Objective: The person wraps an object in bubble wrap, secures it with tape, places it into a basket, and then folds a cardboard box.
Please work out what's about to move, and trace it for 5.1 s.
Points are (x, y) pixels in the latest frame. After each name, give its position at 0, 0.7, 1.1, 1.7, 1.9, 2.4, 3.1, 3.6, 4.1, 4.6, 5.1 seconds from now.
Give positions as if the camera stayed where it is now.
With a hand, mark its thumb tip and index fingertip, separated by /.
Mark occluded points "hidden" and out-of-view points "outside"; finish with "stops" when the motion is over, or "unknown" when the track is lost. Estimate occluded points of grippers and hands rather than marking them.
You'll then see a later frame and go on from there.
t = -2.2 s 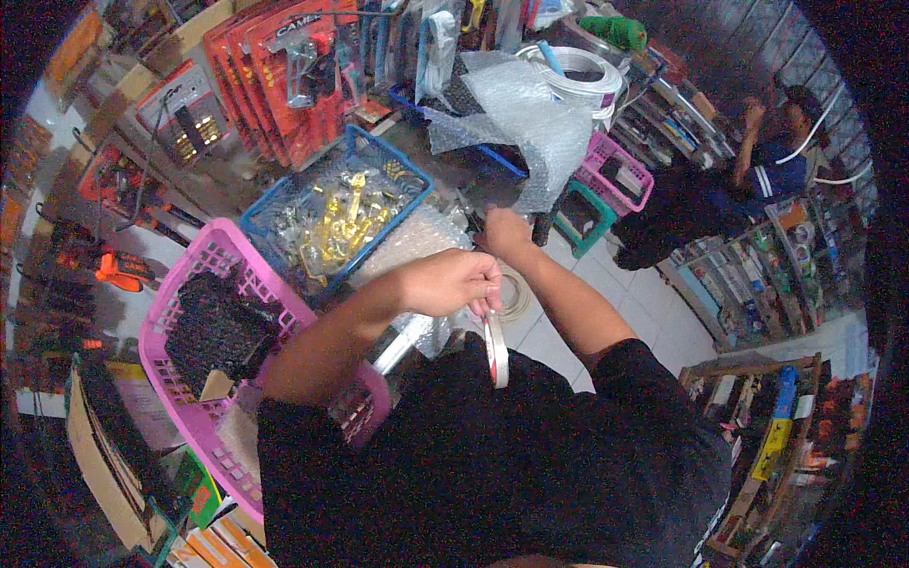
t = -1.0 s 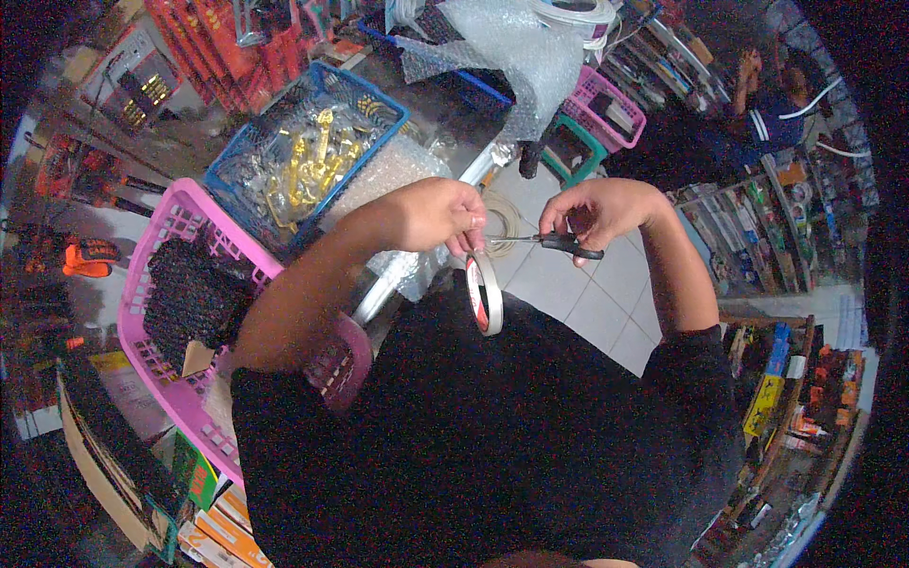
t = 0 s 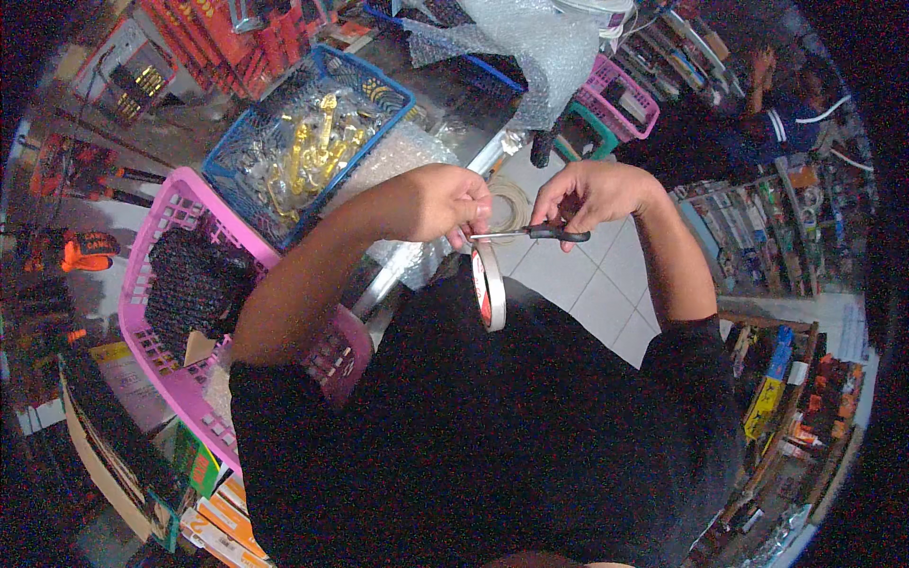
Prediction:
roll of clear tape: (489, 287) (483, 277) (486, 269) (488, 207) (477, 137) (468, 132) stops
black-handled scissors: (543, 231) (512, 149) (469, 147) (471, 140) stops
box in clear bubble wrap: (398, 158) (398, 158) (398, 158) (398, 158) (398, 158) (398, 158) (398, 158) (398, 158) (398, 158) (394, 183) (391, 185)
left hand: (486, 208)/(484, 220) (476, 197)/(473, 211) (476, 192)/(473, 206) (438, 176)/(433, 174) (437, 170)/(433, 158) (437, 179)/(434, 165) (482, 185)/(493, 169) (643, 172)/(649, 146) (425, 239)/(392, 217) (404, 232)/(375, 206) (405, 234)/(394, 210)
right hand: (568, 252)/(538, 231) (517, 168)/(518, 150) (471, 145)/(476, 140) (496, 240)/(499, 236) (487, 171)/(493, 165) (463, 167)/(463, 163) (497, 172)/(487, 177) (524, 168)/(513, 168) (545, 192)/(540, 191) (483, 222)/(475, 221) (464, 234)/(456, 237)

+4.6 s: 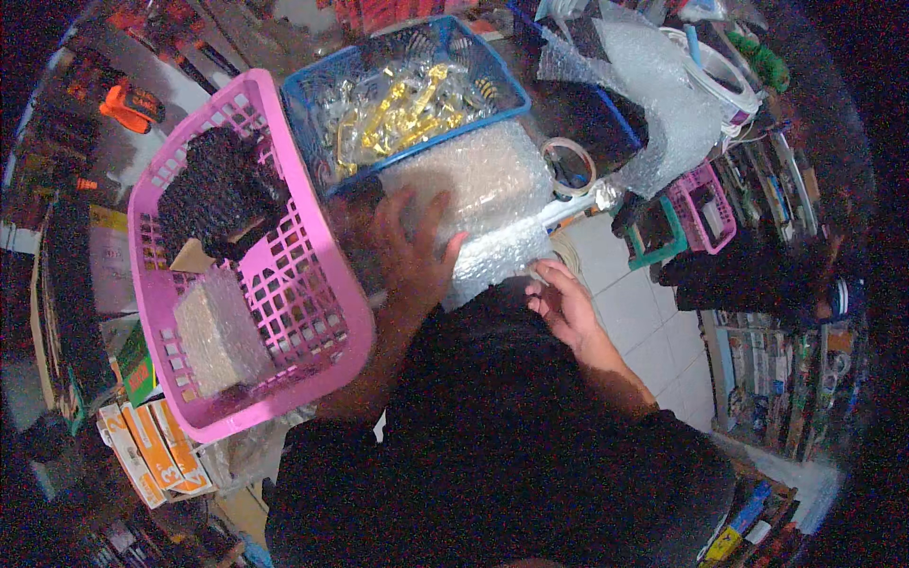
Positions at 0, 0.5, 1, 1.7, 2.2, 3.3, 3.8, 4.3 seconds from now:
box in clear bubble wrap: (473, 185) (473, 184) (475, 205) (479, 183) (496, 181) (510, 181) (504, 204) (506, 202)
left hand: (461, 240)/(444, 196) (460, 243)/(462, 212) (456, 225)/(463, 214) (459, 249)/(466, 233) (503, 290)/(467, 243) (459, 254)/(473, 232) stops
right hand: (544, 267)/(535, 263) (521, 271)/(511, 270) (517, 269)/(510, 266) (516, 248)/(510, 247) (509, 223)/(503, 221) (508, 263)/(504, 262) (511, 281)/(518, 275) (524, 284)/(523, 274)

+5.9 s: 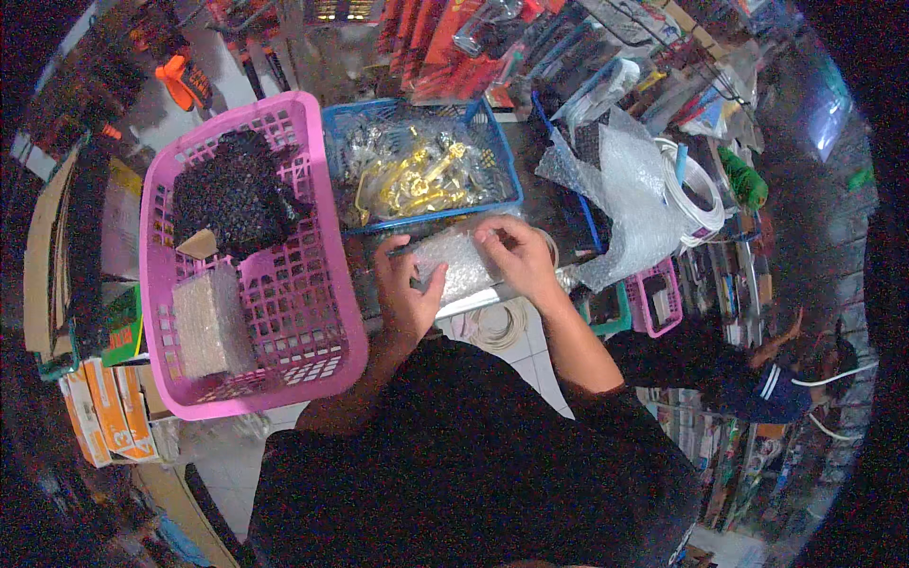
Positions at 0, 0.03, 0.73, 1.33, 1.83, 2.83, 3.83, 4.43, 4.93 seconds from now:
box in clear bubble wrap: (454, 264) (454, 264) (458, 261) (454, 263) (455, 264) (466, 271) (529, 269) (558, 286) (551, 287)
left hand: (441, 269)/(420, 255) (441, 268)/(420, 254) (434, 258)/(411, 229) (437, 261)/(416, 236) (440, 261)/(417, 237) (473, 298)/(453, 231) (497, 311)/(489, 247) (517, 314)/(508, 258) (518, 308)/(528, 261)
right hand: (481, 239)/(480, 233) (481, 239)/(480, 233) (473, 235)/(475, 232) (469, 223)/(475, 212) (469, 238)/(465, 227) (465, 244)/(460, 227) (568, 304)/(583, 286) (578, 300)/(581, 267) (570, 300)/(564, 261)

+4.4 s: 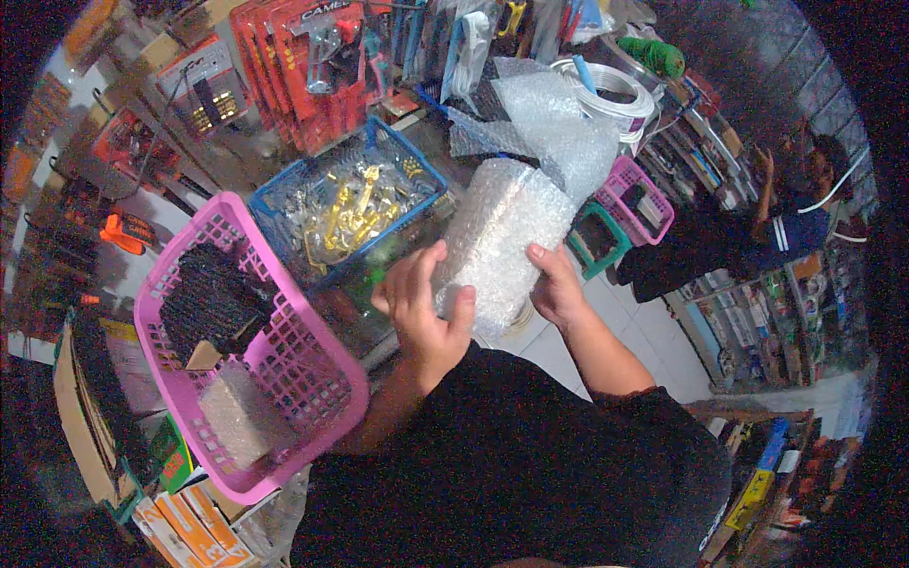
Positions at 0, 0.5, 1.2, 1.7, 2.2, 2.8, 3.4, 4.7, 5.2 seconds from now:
box in clear bubble wrap: (504, 244) (500, 249) (518, 240) (458, 251) (368, 312) (314, 348) (218, 381) (291, 364) (281, 381)
left hand: (475, 287)/(440, 243) (475, 281)/(462, 236) (486, 272)/(452, 226) (467, 269)/(405, 240) (381, 339)/(296, 315) (334, 415)/(242, 368) (281, 405)/(190, 406) (260, 433)/(239, 422) (243, 381)/(224, 377)
right hand: (530, 246)/(527, 216) (524, 250)/(509, 219) (538, 228)/(530, 185) (484, 248)/(458, 195) (375, 222)/(355, 227) (346, 288)/(321, 264) (262, 373)/(259, 306) (286, 362)/(293, 315) (272, 398)/(242, 314)

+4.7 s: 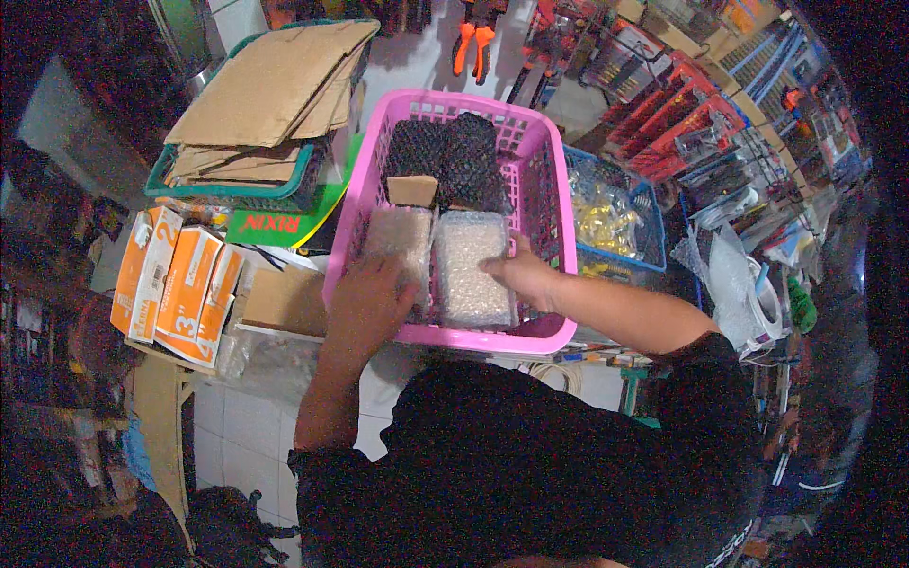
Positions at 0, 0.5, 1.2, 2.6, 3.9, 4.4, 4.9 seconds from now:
box in clear bubble wrap: (473, 268) (474, 271) (469, 266) (466, 246) (499, 204) stops
smaller bubble-wrapped box: (401, 244) (399, 270) (402, 265) (410, 254) (421, 272) (408, 270) (413, 202)
flat brown cardboard piece: (267, 85) (267, 85) (267, 85) (267, 85) (259, 91) (448, 115) (642, 264)
left hand: (412, 287)/(397, 261) (434, 238)/(410, 218) (431, 252)/(417, 204) (433, 230)/(419, 182) (454, 225)/(440, 187) (454, 216)/(444, 177) (528, 218)/(521, 210)
right hand: (477, 263)/(500, 240) (439, 274)/(486, 199) (440, 258)/(490, 204) (444, 235)/(470, 180) (311, 142)/(281, 107) (566, 202)/(556, 171) (657, 347)/(666, 335)

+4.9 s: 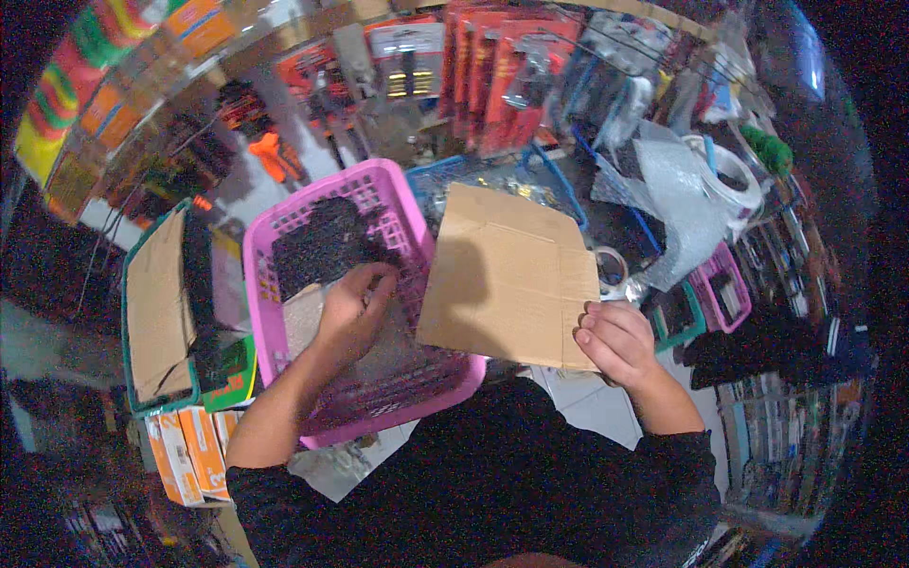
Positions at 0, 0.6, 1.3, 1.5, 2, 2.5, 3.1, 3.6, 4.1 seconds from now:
flat brown cardboard piece: (508, 280) (585, 289) (575, 334) (566, 338) (549, 350) (554, 345) (557, 323) (562, 308) (563, 294)
left hand: (394, 284)/(393, 274) (587, 249)/(586, 238) (602, 320)/(605, 308) (598, 327)/(602, 316) (589, 345)/(593, 335) (591, 335)/(599, 325) (581, 311)/(588, 300) (575, 290)/(582, 276) (574, 273)/(577, 257)
right hand: (580, 344)/(577, 334) (579, 389)/(577, 368) (614, 344)/(626, 327) (605, 348)/(616, 331) (606, 363)/(615, 356) (613, 357)/(619, 348) (634, 353)/(637, 352) (622, 338)/(623, 337) (630, 299)/(630, 302)

